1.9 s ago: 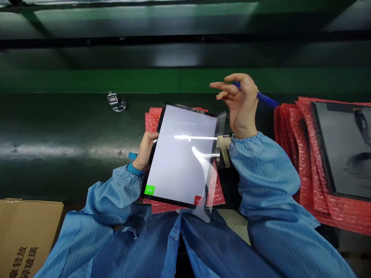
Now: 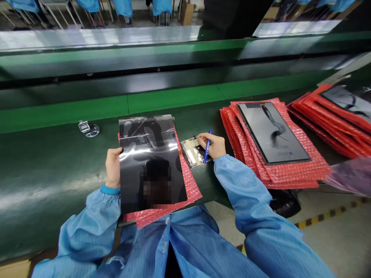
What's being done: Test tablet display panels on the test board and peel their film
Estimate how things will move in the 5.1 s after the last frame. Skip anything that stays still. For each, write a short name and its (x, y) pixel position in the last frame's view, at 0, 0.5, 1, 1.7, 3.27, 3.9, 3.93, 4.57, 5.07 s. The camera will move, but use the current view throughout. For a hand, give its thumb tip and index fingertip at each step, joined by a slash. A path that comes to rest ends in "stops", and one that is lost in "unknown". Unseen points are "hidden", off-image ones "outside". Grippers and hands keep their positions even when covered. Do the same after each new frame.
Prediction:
tablet display panel: (153, 167) (152, 170) (155, 173) (155, 173) (159, 171) (156, 170) (158, 169) (284, 137) (278, 137)
blue pen: (208, 147) (190, 149) (190, 143) (194, 157) (195, 184) (185, 190) (187, 191) (354, 159) (288, 195)
red bubble wrap bag: (159, 175) (159, 175) (159, 175) (159, 175) (159, 175) (159, 175) (159, 175) (285, 144) (277, 142)
right hand: (199, 138)/(195, 139) (178, 142)/(172, 141) (176, 145)/(182, 132) (173, 159)/(186, 152) (178, 177)/(192, 174) (167, 181)/(179, 181) (169, 180)/(182, 180) (306, 143)/(328, 146) (270, 163)/(265, 168)

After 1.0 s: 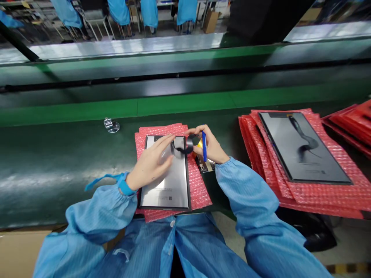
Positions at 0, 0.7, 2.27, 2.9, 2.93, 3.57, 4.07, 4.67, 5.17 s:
tablet display panel: (166, 172) (166, 172) (169, 171) (167, 169) (169, 169) (317, 152) (307, 152) stops
blue pen: (204, 147) (207, 161) (205, 189) (194, 192) (197, 194) outside (313, 214) (193, 197) (203, 183)
red bubble wrap bag: (173, 172) (173, 172) (173, 172) (173, 172) (173, 172) (317, 160) (304, 157) stops
left hand: (171, 155)/(176, 136) (185, 161)/(183, 165) (154, 177)/(149, 191) (153, 178)/(150, 191) (153, 178)/(150, 192) (126, 127)/(120, 115) (119, 126)/(106, 116) (148, 142)/(148, 132) unknown
right hand: (189, 147)/(197, 136) (185, 161)/(198, 156) (188, 179)/(203, 178) (177, 181)/(189, 182) (179, 180)/(192, 182) (346, 162)/outside (293, 176)/(286, 182) (168, 177)/(176, 179) (193, 172)/(195, 163)

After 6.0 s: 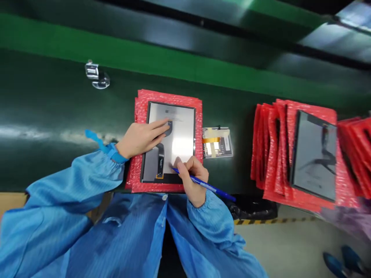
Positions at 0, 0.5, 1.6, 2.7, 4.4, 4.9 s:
tablet display panel: (169, 143) (169, 143) (169, 143) (169, 143) (194, 148) (185, 96)
blue pen: (205, 185) (199, 188) (220, 133) (212, 145) (209, 194) (222, 162)
left hand: (163, 134)/(170, 127) (163, 133)/(169, 128) (179, 115)/(182, 134) (182, 133)/(180, 140) (191, 173)/(189, 172) (165, 114)/(150, 117)
right hand: (177, 162)/(185, 174) (175, 165)/(182, 179) (195, 126)/(190, 117) (188, 138)/(200, 139) (194, 177)/(212, 163) unknown

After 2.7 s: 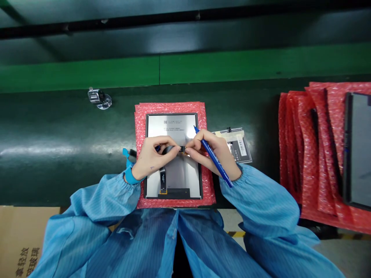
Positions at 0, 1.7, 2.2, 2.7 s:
tablet display panel: (173, 156) (195, 161) (175, 108) hidden
blue pen: (213, 157) (214, 216) (232, 173) (243, 147)
left hand: (179, 146)/(178, 153) (184, 196)/(186, 191) (148, 136)/(140, 137) unknown
right hand: (185, 151)/(199, 151) (199, 193)/(213, 180) unknown

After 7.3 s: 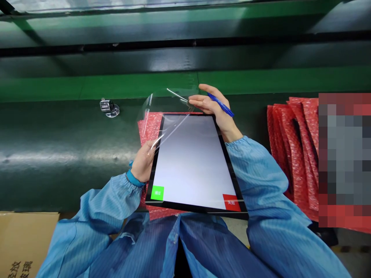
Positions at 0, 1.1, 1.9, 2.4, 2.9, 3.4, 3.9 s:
tablet display panel: hidden (190, 184) (187, 186) (181, 153) (177, 152) (172, 151) (175, 150)
blue pen: (220, 105) (231, 101) (225, 104) (296, 101) (199, 175) (241, 151) (242, 153)
clear protective film: (165, 116) (163, 122) (158, 132) (181, 154) (177, 154) hidden hidden
right hand: (200, 99)/(199, 88) (212, 90)/(197, 85) (210, 93)/(193, 91) (262, 71)/(246, 76) (190, 161)/(182, 160) (233, 139)/(228, 138) (231, 141)/(225, 139)

